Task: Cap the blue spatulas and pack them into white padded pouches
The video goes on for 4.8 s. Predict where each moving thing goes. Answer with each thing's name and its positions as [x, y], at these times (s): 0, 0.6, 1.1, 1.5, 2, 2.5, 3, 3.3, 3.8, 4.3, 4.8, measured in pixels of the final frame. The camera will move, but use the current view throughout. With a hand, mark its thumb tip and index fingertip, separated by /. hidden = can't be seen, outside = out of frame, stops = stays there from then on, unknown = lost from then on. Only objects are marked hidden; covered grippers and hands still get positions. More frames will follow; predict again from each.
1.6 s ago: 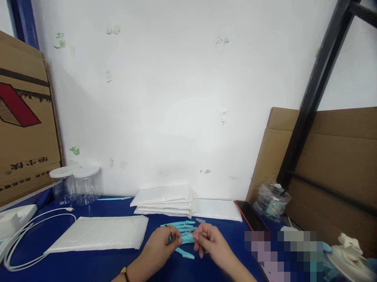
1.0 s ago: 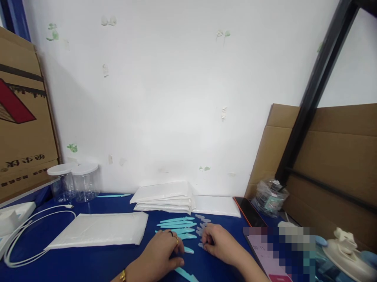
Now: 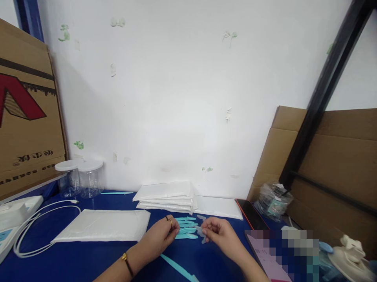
blue spatula: [184, 237] [186, 241] [182, 263] stops
blue spatula: hidden hidden [183, 238] [182, 237] [187, 250] [184, 257] stops
blue spatula: hidden hidden hidden hidden hidden [185, 237] [186, 242] [186, 247] stops
blue spatula: hidden hidden hidden hidden hidden hidden hidden hidden [182, 232] [185, 240] [186, 243]
left hand: [178, 229]/[177, 235] [181, 239]/[180, 244] [174, 237]/[176, 233] [174, 236]/[174, 237] [179, 250]/[179, 251] [175, 235]/[176, 235] [179, 242]/[178, 242] [178, 247]/[177, 247] [172, 231]/[172, 231] [174, 241]/[174, 240] [177, 244]/[178, 245]
right hand: [202, 229]/[202, 230] [196, 240]/[197, 243] [214, 241]/[209, 237] [208, 240]/[205, 244] [203, 252]/[201, 255] [205, 235]/[202, 236] [202, 247]/[202, 247] [201, 251]/[201, 251] [204, 228]/[202, 229] [207, 247]/[206, 246] [198, 246]/[198, 247]

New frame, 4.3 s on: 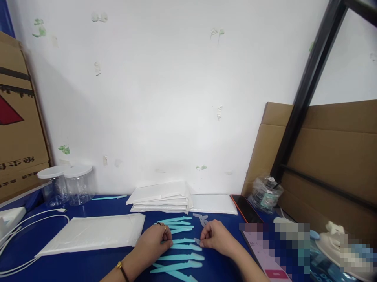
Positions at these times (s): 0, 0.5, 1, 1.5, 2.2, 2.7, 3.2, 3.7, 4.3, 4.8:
blue spatula: hidden hidden hidden hidden [181, 226] [185, 229] [184, 236] hidden hidden hidden
blue spatula: hidden hidden hidden hidden hidden hidden [178, 223] [183, 228] [186, 230] [183, 230]
left hand: [169, 243]/[170, 242] [173, 246]/[174, 246] [168, 236]/[169, 235] [169, 237]/[169, 238] [174, 236]/[180, 229] [179, 243]/[184, 232] [178, 244]/[184, 235] [180, 249]/[183, 233] [184, 258]/[187, 232] [176, 239]/[175, 218]
right hand: [203, 245]/[202, 244] [194, 246]/[194, 247] [208, 226]/[207, 226] [198, 237]/[197, 238] [214, 222]/[209, 220] [201, 227]/[197, 229] [202, 224]/[199, 227] [206, 226]/[202, 228] [201, 231]/[198, 233] [202, 219]/[195, 215]

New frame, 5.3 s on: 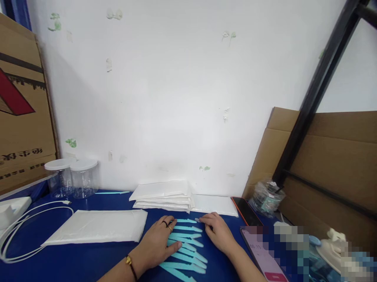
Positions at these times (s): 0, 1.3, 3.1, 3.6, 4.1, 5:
white padded pouch: [99, 226] [99, 226] [99, 226] [99, 226] [100, 229] outside
bunch of blue spatulas: [187, 249] outside hidden hidden hidden [224, 259]
left hand: [181, 245]/[180, 221] outside/[179, 260] outside unknown
right hand: [207, 225]/[197, 220] outside/[187, 261] outside/[192, 267] outside [258, 281]/[254, 278] [192, 202]/[198, 196]

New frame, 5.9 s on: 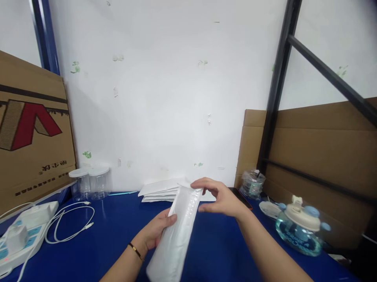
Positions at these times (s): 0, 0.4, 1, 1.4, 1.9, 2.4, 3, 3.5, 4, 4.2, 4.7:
white padded pouch: [176, 233] [190, 214] [204, 198] [209, 192] stops
white padded pouch: [162, 186] [162, 186] [162, 186] [158, 184] [170, 207] [178, 207] [126, 189] [107, 230] [108, 226] stops
blue spatula: hidden hidden hidden hidden hidden hidden hidden hidden [171, 227] [172, 227] [182, 207]
left hand: [178, 216]/[183, 214] [185, 210]/[198, 221] [176, 202]/[188, 208] [167, 197]/[173, 199] [159, 193]/[152, 191] [168, 190]/[160, 185] [137, 176]/[129, 163] [147, 229]/[149, 203] [159, 230]/[160, 229] [161, 226]/[162, 226] [174, 204]/[172, 211]
right hand: [199, 207]/[192, 188] [213, 186]/[209, 187] unknown

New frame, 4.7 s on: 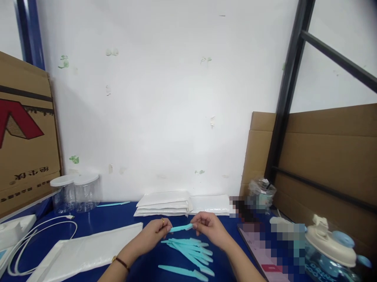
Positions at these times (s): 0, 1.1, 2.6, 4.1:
left hand: [171, 225]/[168, 232] [173, 238]/[174, 235] [177, 226]/[177, 229] [177, 243]/[175, 243]
right hand: [195, 222]/[194, 222] [197, 239]/[197, 236] [199, 228]/[200, 227] [203, 254]/[203, 252]

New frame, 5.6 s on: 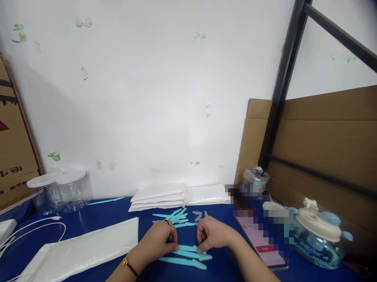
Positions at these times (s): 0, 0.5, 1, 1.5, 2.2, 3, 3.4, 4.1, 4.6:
blue spatula: [187, 254] [187, 254] [187, 239] [177, 223] hidden hidden hidden hidden hidden
blue spatula: [183, 262] [183, 262] [183, 262] [183, 262] [176, 228] hidden hidden hidden hidden
blue spatula: hidden hidden hidden hidden hidden [175, 220] [179, 226] [182, 259] [182, 259]
left hand: [178, 248]/[176, 243] [167, 224]/[166, 223] [177, 238]/[175, 238] [169, 229]/[167, 222] [173, 224]/[171, 229] [172, 222]/[170, 228] [175, 229]/[175, 233] [169, 235]/[170, 231] [164, 226]/[165, 229]
right hand: [199, 253]/[201, 247] [203, 224]/[204, 222] [202, 249]/[204, 245] [204, 224]/[204, 223] [205, 219]/[206, 222] [197, 209]/[198, 214] [190, 220]/[192, 222] [204, 228]/[202, 227] [206, 222]/[203, 224]

